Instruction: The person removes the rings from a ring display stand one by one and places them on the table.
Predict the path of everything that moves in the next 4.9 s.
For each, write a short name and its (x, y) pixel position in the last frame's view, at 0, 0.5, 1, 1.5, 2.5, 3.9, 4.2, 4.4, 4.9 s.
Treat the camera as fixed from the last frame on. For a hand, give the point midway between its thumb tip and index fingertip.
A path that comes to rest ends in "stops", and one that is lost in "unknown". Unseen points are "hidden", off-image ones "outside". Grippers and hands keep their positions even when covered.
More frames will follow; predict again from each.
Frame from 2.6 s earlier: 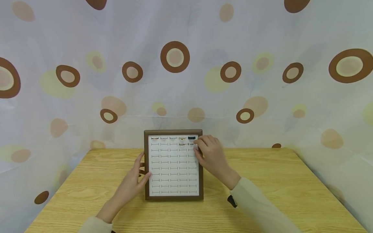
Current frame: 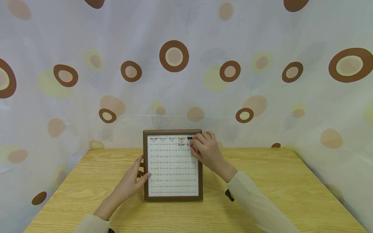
thin metal ring: (190, 145) (190, 146) (211, 144) (222, 163) (219, 175) stops
right hand: (196, 144) (196, 143) (216, 144) (227, 161) (222, 174) (208, 141) (200, 139) (197, 138) (196, 137)

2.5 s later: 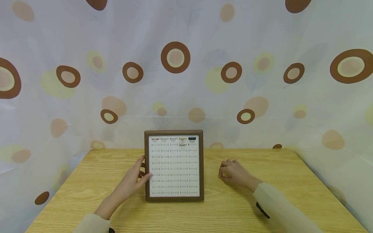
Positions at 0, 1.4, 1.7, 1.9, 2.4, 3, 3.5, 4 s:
right hand: (223, 175) (209, 142) (201, 140) (199, 139) stops

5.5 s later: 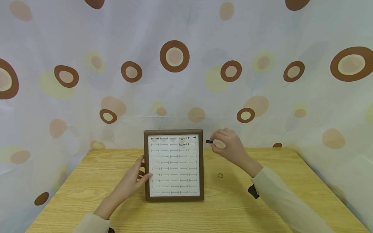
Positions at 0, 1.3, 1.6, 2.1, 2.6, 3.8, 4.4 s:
wide black ring: (209, 142) (228, 174) stops
right hand: (214, 142) (231, 174) (231, 169) (223, 149) (205, 147) (187, 144) (187, 144)

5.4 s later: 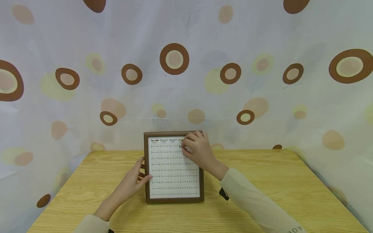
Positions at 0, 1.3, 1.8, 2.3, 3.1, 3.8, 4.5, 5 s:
thin silver ring: (182, 146) (207, 149) (219, 164) (220, 171) stops
right hand: (187, 146) (209, 149) (221, 163) (222, 169) (223, 170) (221, 152) (206, 145) (193, 142)

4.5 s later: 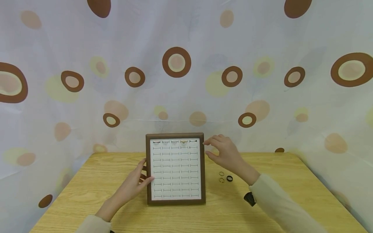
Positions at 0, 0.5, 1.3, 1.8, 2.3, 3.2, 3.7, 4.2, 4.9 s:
gold ring: (184, 142) (184, 142) (184, 143) (185, 142) (185, 142) (186, 142) (189, 144) (204, 148) (221, 169)
right hand: (208, 147) (194, 144) (188, 142) (188, 141) (188, 141) (188, 142) (192, 143) (208, 148) (223, 168)

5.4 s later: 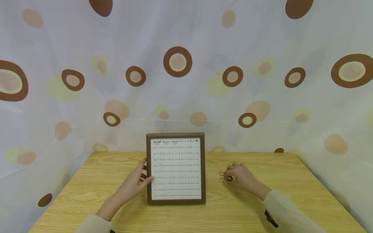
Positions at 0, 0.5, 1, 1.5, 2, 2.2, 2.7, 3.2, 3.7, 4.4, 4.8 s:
right hand: (228, 179) (229, 184) (229, 184) (224, 169) (217, 157) (213, 153) (199, 149) (189, 146) (182, 142) stops

